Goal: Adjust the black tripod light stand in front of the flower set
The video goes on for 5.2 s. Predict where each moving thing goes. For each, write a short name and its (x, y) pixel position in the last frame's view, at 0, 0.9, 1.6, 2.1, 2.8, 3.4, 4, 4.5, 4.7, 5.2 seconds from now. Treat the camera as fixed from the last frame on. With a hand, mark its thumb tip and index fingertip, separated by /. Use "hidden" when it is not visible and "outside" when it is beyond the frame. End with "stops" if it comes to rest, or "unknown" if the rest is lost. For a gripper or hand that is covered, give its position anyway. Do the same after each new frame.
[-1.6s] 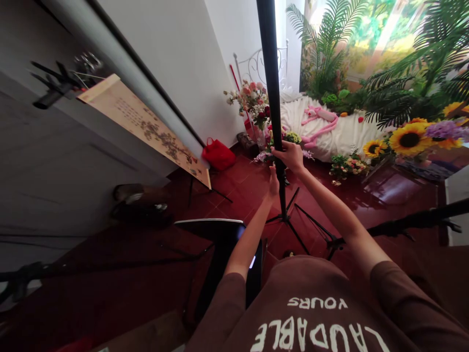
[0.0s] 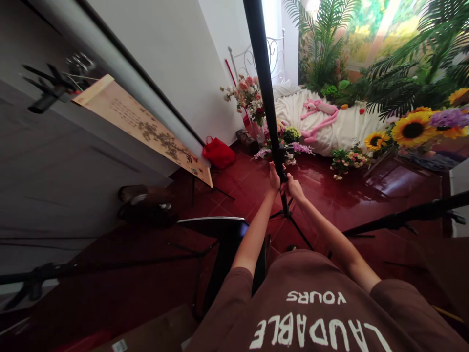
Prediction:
black tripod light stand: (396, 221) (396, 221) (431, 210) (431, 209) (436, 209) outside (457, 193) (455, 192) (462, 194) (462, 198)
right hand: (287, 172)/(285, 188) (319, 221)/(323, 225) (396, 240)/(390, 244) (419, 229)/(407, 230) (409, 239)/(413, 229) (421, 235)/(418, 226) (417, 222)/(416, 221) (408, 226)/(416, 227) (402, 235)/(409, 232) (370, 248)/(373, 245)

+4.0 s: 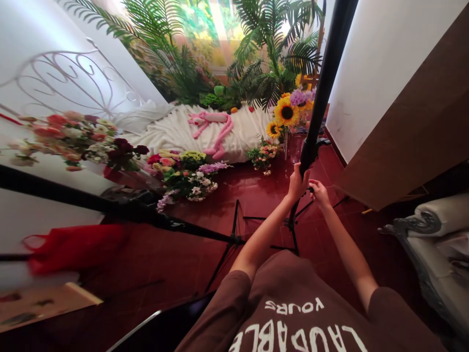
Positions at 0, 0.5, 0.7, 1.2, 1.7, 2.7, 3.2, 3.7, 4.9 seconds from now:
black tripod light stand: (145, 215) (145, 215) (145, 215) (145, 215) (136, 209) (132, 207) (125, 210) (70, 189) (69, 193)
left hand: (308, 170)/(305, 166) (313, 170)/(308, 175) (308, 182)/(306, 176) (208, 233)/(216, 232) (137, 223)/(163, 213) (149, 222)/(160, 216) (141, 222)/(150, 216) (89, 214)/(113, 205) (200, 239)/(199, 234)
right hand: (309, 182)/(309, 181) (309, 187)/(312, 185) (310, 196)/(311, 191) (299, 222)/(300, 217) (276, 228)/(275, 224) (162, 229)/(183, 229) (173, 234)/(180, 228) (162, 235)/(178, 234) (237, 222)/(237, 223)

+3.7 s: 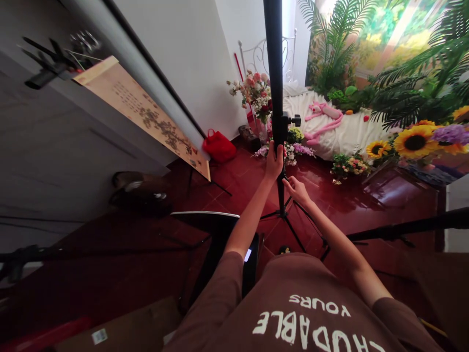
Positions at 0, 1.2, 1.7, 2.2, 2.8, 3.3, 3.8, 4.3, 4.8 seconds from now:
black tripod light stand: (456, 219) (456, 219) (456, 219) (458, 215) (460, 211) (463, 211) (458, 212) (458, 217) (432, 224)
left hand: (280, 146)/(283, 147) (287, 198)/(285, 194) (343, 220)/(343, 221) unknown
right hand: (283, 181)/(287, 186) (319, 210)/(318, 210) (375, 257)/(374, 255) (418, 258)/(407, 257) (418, 241)/(407, 244) (413, 246)/(421, 241) (409, 246)/(412, 245) (438, 209)/(450, 209) (411, 219)/(428, 218)

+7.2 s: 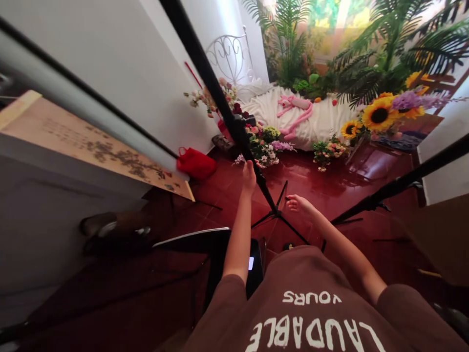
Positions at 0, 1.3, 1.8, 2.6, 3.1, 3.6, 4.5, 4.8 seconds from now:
black tripod light stand: (237, 131) (242, 136) (246, 153) stops
right hand: (284, 194)/(283, 197) (225, 145)/(237, 142) (236, 161)/(247, 159) (258, 174)/(265, 188) (261, 179)/(269, 190) (310, 207)/(314, 213) (390, 203)/(384, 209) (384, 209)/(388, 209)

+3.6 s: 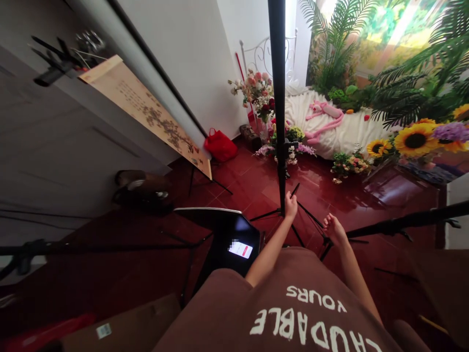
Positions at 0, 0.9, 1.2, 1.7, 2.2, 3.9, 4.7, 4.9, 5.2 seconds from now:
black tripod light stand: (418, 220) (427, 217) (431, 217) outside outside (464, 208) stops
left hand: (296, 194)/(293, 191) (411, 223)/(410, 223) (412, 223)/(408, 224) (452, 212)/(445, 218) (460, 211)/(451, 218) unknown
right hand: (329, 214)/(330, 221) (417, 233)/(408, 237) (409, 237)/(413, 239) (410, 238)/(410, 237) (413, 230)/(408, 229) (322, 202)/(324, 204) (284, 178)/(292, 178) (286, 179)/(293, 179) (286, 177)/(291, 171)

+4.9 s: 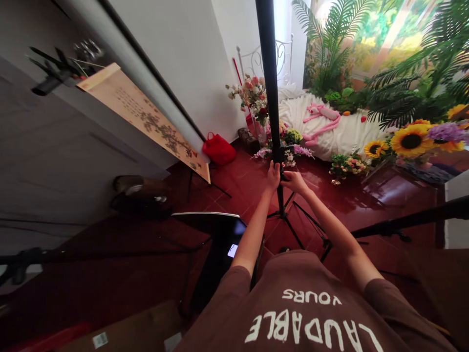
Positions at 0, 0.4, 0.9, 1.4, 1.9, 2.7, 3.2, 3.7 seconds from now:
black tripod light stand: (277, 154) (277, 150) (275, 129) stops
black tripod light stand: (454, 209) (454, 209) (454, 209) (454, 209) (454, 209) (454, 209) outside outside
left hand: (278, 163)/(280, 164) (278, 160)/(281, 162) (274, 140)/(280, 147) (274, 142)/(281, 147) (274, 161)/(276, 154) (336, 210)/(337, 208) (411, 223)/(411, 225) (414, 224)/(407, 227)
right hand: (282, 183)/(289, 182) (282, 180)/(287, 175) (281, 177)/(285, 181) (283, 179)/(287, 182) (288, 182)/(286, 180) (373, 229)/(365, 235) (415, 234)/(410, 248) (408, 237)/(409, 238)

